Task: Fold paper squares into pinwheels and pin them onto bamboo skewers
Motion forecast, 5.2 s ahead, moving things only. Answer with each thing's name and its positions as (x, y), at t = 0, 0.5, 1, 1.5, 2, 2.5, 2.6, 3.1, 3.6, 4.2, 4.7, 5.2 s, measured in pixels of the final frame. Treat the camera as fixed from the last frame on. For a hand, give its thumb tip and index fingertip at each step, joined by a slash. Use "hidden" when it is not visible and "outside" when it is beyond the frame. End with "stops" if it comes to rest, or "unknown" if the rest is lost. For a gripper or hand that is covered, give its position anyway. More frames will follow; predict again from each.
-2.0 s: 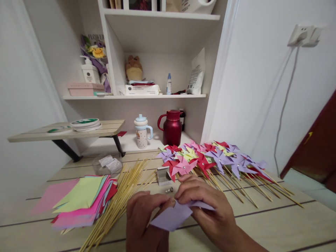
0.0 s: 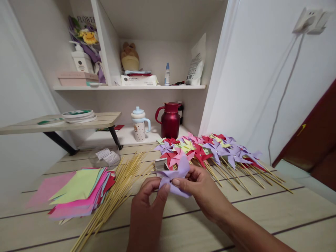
purple paper pinwheel: (174, 178) (173, 176) (172, 192) (179, 206) (178, 207) (174, 178) (174, 174) (176, 176) (172, 187) (180, 171) (178, 174) (177, 175)
left hand: (168, 183)/(170, 184) (169, 182)/(168, 181) (164, 194)/(168, 189) (160, 205)/(172, 197) (159, 203)/(173, 198) (163, 186)/(158, 175) (162, 181)/(153, 169) (165, 181)/(160, 178) (134, 175)/(143, 172) (130, 174)/(134, 172) (138, 178)/(142, 175) (138, 183)/(141, 179)
right hand: (173, 181)/(172, 175) (173, 181)/(171, 173) (176, 188)/(176, 188) (178, 196)/(178, 193) (183, 191)/(177, 199) (171, 181)/(172, 178) (174, 175)/(171, 169) (174, 178)/(173, 172) (185, 184)/(175, 186) (178, 171)/(180, 171) (175, 176)/(178, 176) (175, 175)/(178, 175)

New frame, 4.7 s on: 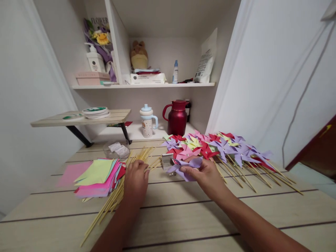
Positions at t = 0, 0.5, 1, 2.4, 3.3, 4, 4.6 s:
purple paper pinwheel: (184, 167) (183, 167) (184, 168) (195, 152) (192, 152) (192, 157) (190, 159)
bamboo skewer: hidden hidden hidden hidden hidden (157, 177) (153, 182)
small clear plastic pin box: (167, 162) (167, 162) (167, 162) (178, 170) (171, 162) stops
left hand: (146, 169)/(150, 167) (147, 174)/(149, 170) (152, 174)/(151, 172) (173, 182)/(171, 170) (170, 169)/(168, 167) (152, 184)/(149, 186) (141, 184)/(140, 191)
right hand: (181, 168)/(183, 169) (181, 168)/(184, 168) (181, 168)/(183, 167) (195, 152)/(195, 152) (194, 153)/(195, 154) (191, 159)/(193, 160) (190, 162)/(191, 163)

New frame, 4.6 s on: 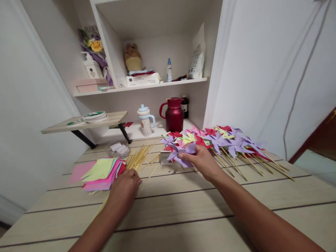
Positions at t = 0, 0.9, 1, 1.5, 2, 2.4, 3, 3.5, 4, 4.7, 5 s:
bamboo skewer: (150, 176) (154, 185) (156, 185) (157, 189) (156, 185) (155, 182) (154, 178) (155, 173) (155, 168) (139, 165) (139, 169)
left hand: (139, 179)/(138, 185) (148, 183)/(158, 178) (154, 185)/(160, 182) (158, 186)/(155, 187) (150, 165)/(151, 164) (151, 164)/(151, 166) (147, 190)/(147, 193) (154, 173)/(156, 175) (152, 170)/(154, 172) (138, 162)/(139, 160) (141, 161)/(143, 157)

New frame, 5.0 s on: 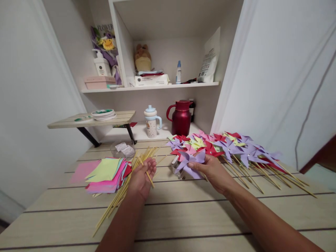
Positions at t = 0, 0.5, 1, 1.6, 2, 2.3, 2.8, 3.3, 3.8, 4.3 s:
purple paper pinwheel: (189, 162) (193, 159) (197, 164) (197, 166) (197, 186) (199, 185) (197, 173) (196, 188) (202, 185) (204, 182)
bamboo skewer: (146, 172) (164, 170) (165, 165) (162, 161) (175, 167) (176, 164) (160, 157) (180, 166) (182, 166) (185, 170)
left hand: (149, 164)/(151, 159) (172, 166)/(174, 168) (170, 163)/(169, 162) (166, 161)/(169, 161) (175, 173)/(175, 171) (173, 175)/(173, 167) (165, 162)/(162, 157) (178, 169)/(178, 176) (180, 171)/(180, 176) (183, 172)/(184, 181)
right hand: (188, 165)/(189, 163) (192, 161)/(192, 159) (195, 164)/(196, 162) (195, 168)/(197, 165) (200, 178)/(197, 181) (207, 180)/(197, 180) (197, 170)/(198, 171) (199, 179)/(195, 183) (206, 176)/(200, 177) (207, 173)/(202, 174)

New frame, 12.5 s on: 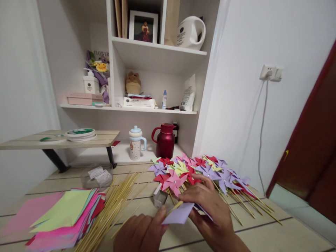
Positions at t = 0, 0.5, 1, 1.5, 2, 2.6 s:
purple paper pinwheel: (182, 212) (155, 183) (141, 184) (147, 187) (152, 189) (150, 188)
bamboo skewer: hidden (148, 199) (143, 216) (148, 220) (153, 225) (152, 222)
right hand: (186, 203)/(181, 201) (187, 197)/(191, 172) (156, 213)/(164, 232) (149, 227)/(150, 225) (145, 235)/(148, 241) (151, 242)/(152, 231)

